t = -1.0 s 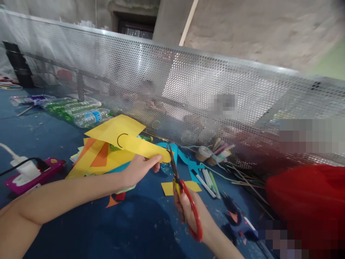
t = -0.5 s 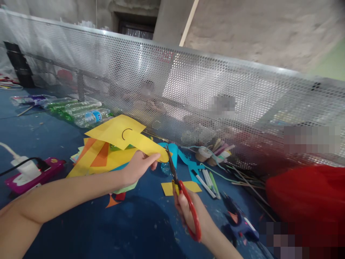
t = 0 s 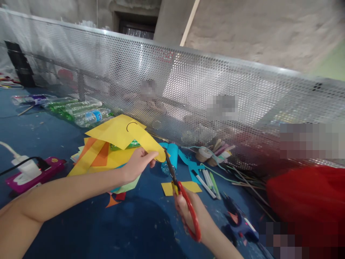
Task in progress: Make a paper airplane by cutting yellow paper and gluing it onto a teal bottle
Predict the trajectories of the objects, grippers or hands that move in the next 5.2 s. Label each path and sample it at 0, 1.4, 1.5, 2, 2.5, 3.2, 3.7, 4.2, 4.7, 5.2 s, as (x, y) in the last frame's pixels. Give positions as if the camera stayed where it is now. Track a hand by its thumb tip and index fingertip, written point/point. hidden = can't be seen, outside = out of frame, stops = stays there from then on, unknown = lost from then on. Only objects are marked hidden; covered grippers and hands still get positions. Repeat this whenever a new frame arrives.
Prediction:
yellow paper strip with rounded ends: (147, 142) (154, 146) (154, 147) (159, 156) (174, 180) (165, 187) (165, 184) (167, 185) stops
scissors with red and yellow handles: (178, 188) (178, 188) (178, 188) (193, 178) (201, 176) (190, 181) (181, 185) stops
left hand: (158, 153)/(154, 167) (159, 155)/(154, 167) (159, 156)/(155, 167) (168, 166)/(161, 178) (174, 179)/(173, 184) (170, 164)/(168, 165) (167, 160)/(165, 163) (167, 161)/(164, 164) stops
right hand: (175, 192)/(176, 203) (175, 193)/(178, 212) (174, 192)/(177, 208) (173, 185)/(181, 189) (180, 185)/(191, 184) unknown

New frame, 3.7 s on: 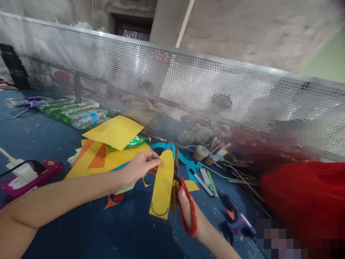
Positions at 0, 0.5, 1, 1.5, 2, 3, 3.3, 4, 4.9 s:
yellow paper strip with rounded ends: (163, 183) (164, 184) (165, 185) (166, 184) (164, 183) (161, 166) (160, 175) (155, 173) (161, 182)
scissors with red and yellow handles: (178, 184) (178, 184) (178, 185) (178, 183) (183, 179) (191, 176) (190, 177) (181, 181) (177, 185)
left hand: (164, 160)/(162, 162) (164, 160)/(161, 164) (165, 161)/(160, 165) (164, 161)/(160, 165) (164, 161)/(160, 164) (154, 158)/(151, 149) (158, 157)/(159, 146) (164, 159)/(162, 161) (165, 165)/(165, 166)
right hand: (174, 187)/(162, 182) (174, 187)/(162, 174) (174, 185)/(160, 177) (174, 185)/(163, 186) (168, 182)/(174, 191) (171, 184)/(180, 182) (172, 187)/(181, 184) (181, 182)/(168, 183) (172, 189)/(162, 178)

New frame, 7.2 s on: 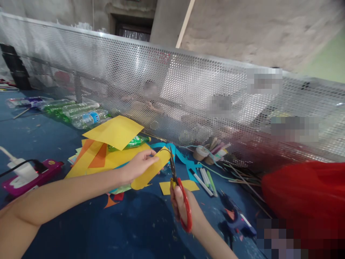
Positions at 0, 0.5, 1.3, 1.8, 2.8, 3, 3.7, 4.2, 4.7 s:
yellow paper strip with rounded ends: (151, 169) (149, 167) (155, 152) (139, 151) (145, 165) (145, 165) (141, 154) (142, 147) (143, 144)
left hand: (162, 157)/(160, 161) (159, 156)/(157, 160) (165, 167)/(165, 164) (152, 151)/(152, 166) (158, 161)/(155, 180) (158, 160)/(155, 179) (155, 156)/(153, 173) (154, 154)/(151, 169) (153, 151)/(151, 167)
right hand: (173, 183)/(172, 198) (173, 182)/(175, 197) (176, 189)/(171, 201) (172, 196)/(166, 206) (173, 194)/(163, 194) (173, 192)/(166, 198) (173, 190)/(171, 201) (171, 190)/(172, 204) (171, 190)/(172, 205)

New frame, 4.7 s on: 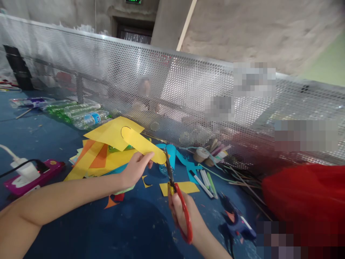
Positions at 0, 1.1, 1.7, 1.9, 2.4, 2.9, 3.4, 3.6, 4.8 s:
yellow paper strip with rounded ends: (143, 145) (148, 145) (150, 148) (150, 148) (150, 148) (152, 148) (152, 149) (152, 151) (161, 181)
scissors with red and yellow handles: (174, 188) (172, 188) (173, 189) (173, 188) (173, 189) (173, 189) (172, 188) (172, 188) (180, 183)
left hand: (153, 152)/(151, 168) (157, 149)/(158, 157) (161, 157)/(160, 168) (161, 157)/(160, 170) (160, 157)/(160, 169) (159, 155)/(157, 165) (160, 155)/(158, 163) (158, 155)/(156, 163) (163, 162)/(160, 171)
right hand: (171, 192)/(172, 206) (170, 191)/(171, 206) (172, 192)/(164, 203) (172, 192)/(164, 204) (171, 191)/(167, 201) (170, 191)/(170, 203) (169, 190)/(170, 202) (168, 190)/(169, 201) (162, 190)/(173, 193)

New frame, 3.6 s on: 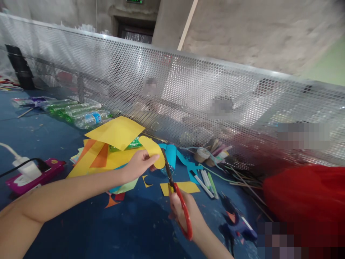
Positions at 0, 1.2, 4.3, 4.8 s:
yellow paper strip with rounded ends: (153, 150) (162, 181) (159, 149) (159, 149)
scissors with red and yellow handles: (173, 188) (183, 183) hidden hidden
left hand: (159, 155)/(157, 163) (164, 162)/(161, 171) (163, 164)/(158, 148) (163, 163)/(158, 148)
right hand: (169, 190)/(169, 201) (163, 189)/(174, 193) unknown

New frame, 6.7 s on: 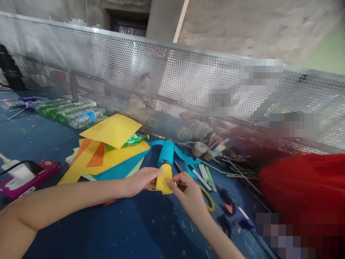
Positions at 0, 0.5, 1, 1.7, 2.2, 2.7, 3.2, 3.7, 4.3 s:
left hand: (164, 170)/(170, 180) (168, 187)/(172, 185) (170, 189)/(171, 189) (168, 180)/(167, 185) (167, 183)/(169, 181) (167, 183)/(169, 181) (167, 181)/(168, 184) (167, 183)/(167, 186) (167, 185)/(168, 184)
right hand: (168, 178)/(172, 186) (170, 177)/(170, 175) (174, 173)/(175, 177) (162, 183)/(165, 184) (163, 182)/(165, 182) (165, 182)/(165, 184) (164, 182)/(165, 184) (166, 181)/(165, 184) (166, 180)/(166, 184)

